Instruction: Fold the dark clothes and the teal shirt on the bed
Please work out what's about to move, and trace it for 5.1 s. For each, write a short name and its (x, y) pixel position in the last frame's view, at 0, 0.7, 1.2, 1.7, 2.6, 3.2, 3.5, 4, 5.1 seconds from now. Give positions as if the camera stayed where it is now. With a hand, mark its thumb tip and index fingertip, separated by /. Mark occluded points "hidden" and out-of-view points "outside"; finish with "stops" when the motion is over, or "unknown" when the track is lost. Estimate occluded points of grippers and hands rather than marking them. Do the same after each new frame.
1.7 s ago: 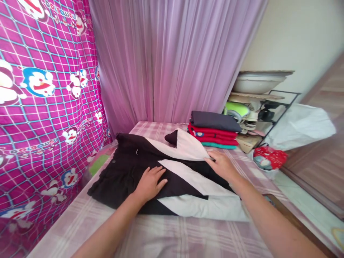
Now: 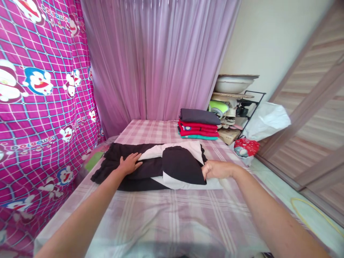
black and white jacket: (159, 166) (160, 167) (166, 172) (167, 173) (165, 173) (166, 173) (168, 174) (164, 175) (171, 167)
left hand: (141, 163)/(142, 155) (141, 163)/(143, 155) (141, 163)/(143, 155) (144, 155)/(144, 154) (134, 152)/(132, 147) (124, 146)/(127, 144) (114, 145)/(120, 141) (127, 150)/(126, 149) (162, 171)/(169, 165)
right hand: (206, 179)/(204, 186) (207, 176)/(202, 185) (178, 140)/(174, 135) (182, 150)/(182, 147) (180, 149)/(181, 148) (180, 147)/(181, 144) (184, 149)/(184, 148) (190, 147)/(196, 143) (208, 155)/(205, 154)

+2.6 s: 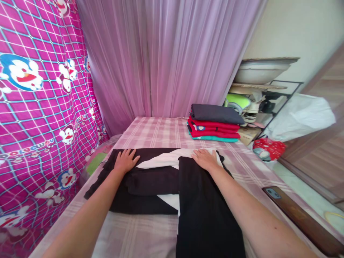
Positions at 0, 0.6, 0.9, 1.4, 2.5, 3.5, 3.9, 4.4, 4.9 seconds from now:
black and white jacket: (175, 183) (176, 184) (178, 185) (174, 185) (182, 178) (186, 181) (177, 172) stops
left hand: (138, 156)/(135, 150) (126, 149)/(130, 146) (114, 149)/(121, 143) (130, 154)/(128, 152) (173, 187)/(181, 179) outside/(211, 239) (196, 181)/(195, 182) (131, 146)/(132, 144) (145, 150)/(154, 144)
right hand: (193, 154)/(193, 151) (193, 152)/(193, 147) (197, 154)/(196, 152) (205, 151)/(211, 146) (230, 163)/(224, 161) (232, 170)/(224, 167) (233, 170)/(225, 168) (230, 160)/(223, 157) (208, 143)/(210, 138)

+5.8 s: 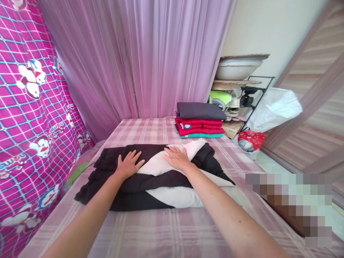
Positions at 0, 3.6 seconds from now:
black and white jacket: (156, 176) (147, 164)
left hand: (143, 160)/(142, 152) (127, 169)/(122, 173)
right hand: (163, 155)/(164, 149) (172, 163)/(169, 160)

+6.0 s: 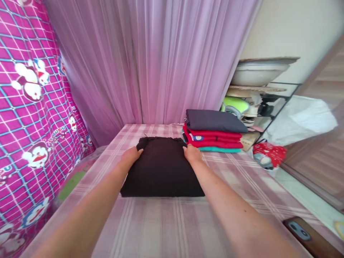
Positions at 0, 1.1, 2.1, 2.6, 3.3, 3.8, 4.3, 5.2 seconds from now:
black and white jacket: (162, 168) (163, 173) (163, 170) (163, 170) (172, 182) (229, 174) (243, 177) (242, 183)
left hand: (142, 149)/(135, 151) (157, 148)/(153, 143) (149, 152)/(145, 146) (138, 165)/(131, 164) (143, 169)/(137, 165) (193, 175)/(186, 162) (139, 188)/(138, 179) (141, 197)/(139, 183)

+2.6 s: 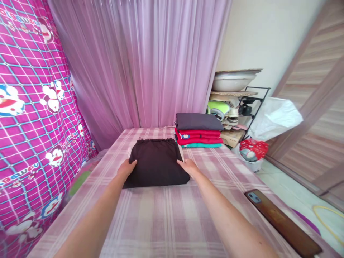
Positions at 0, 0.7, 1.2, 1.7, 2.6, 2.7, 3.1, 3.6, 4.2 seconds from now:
black and white jacket: (156, 163) (163, 171) (209, 164) (213, 162) (212, 166) stops
left hand: (136, 160)/(131, 160) (140, 163)/(135, 161) (180, 166)/(175, 156) (138, 178)/(137, 172) (140, 184)/(137, 175) (138, 189)/(136, 179) (129, 201)/(128, 189) stops
right hand: (177, 161)/(180, 167) (186, 173)/(184, 169) (238, 163)/(235, 161) (193, 178)/(187, 175) (191, 205)/(185, 199) (193, 205)/(186, 200) (197, 201)/(191, 199) stops

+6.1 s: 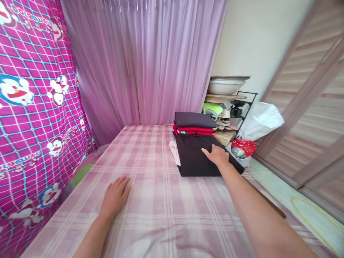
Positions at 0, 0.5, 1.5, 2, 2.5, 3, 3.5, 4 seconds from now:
black and white jacket: (204, 156) (188, 133) (140, 141) (136, 145) (135, 139) stops
navy blue garment: (195, 120) (195, 120) (195, 120) (195, 120) (195, 120) (195, 120) (193, 120) (177, 141)
left hand: (128, 187)/(129, 179) (123, 183)/(123, 176) (78, 184)/(80, 181) (92, 181)/(93, 178) (97, 179)/(97, 177) (103, 179)/(102, 177) (106, 179)/(104, 177) (106, 179)/(104, 177)
right hand: (204, 148)/(212, 146) (190, 116)/(192, 124) (150, 90)/(155, 87) (147, 168)/(150, 150) (144, 143)/(139, 142) (163, 143)/(157, 142) (186, 126)/(187, 127) (177, 120)/(182, 124)

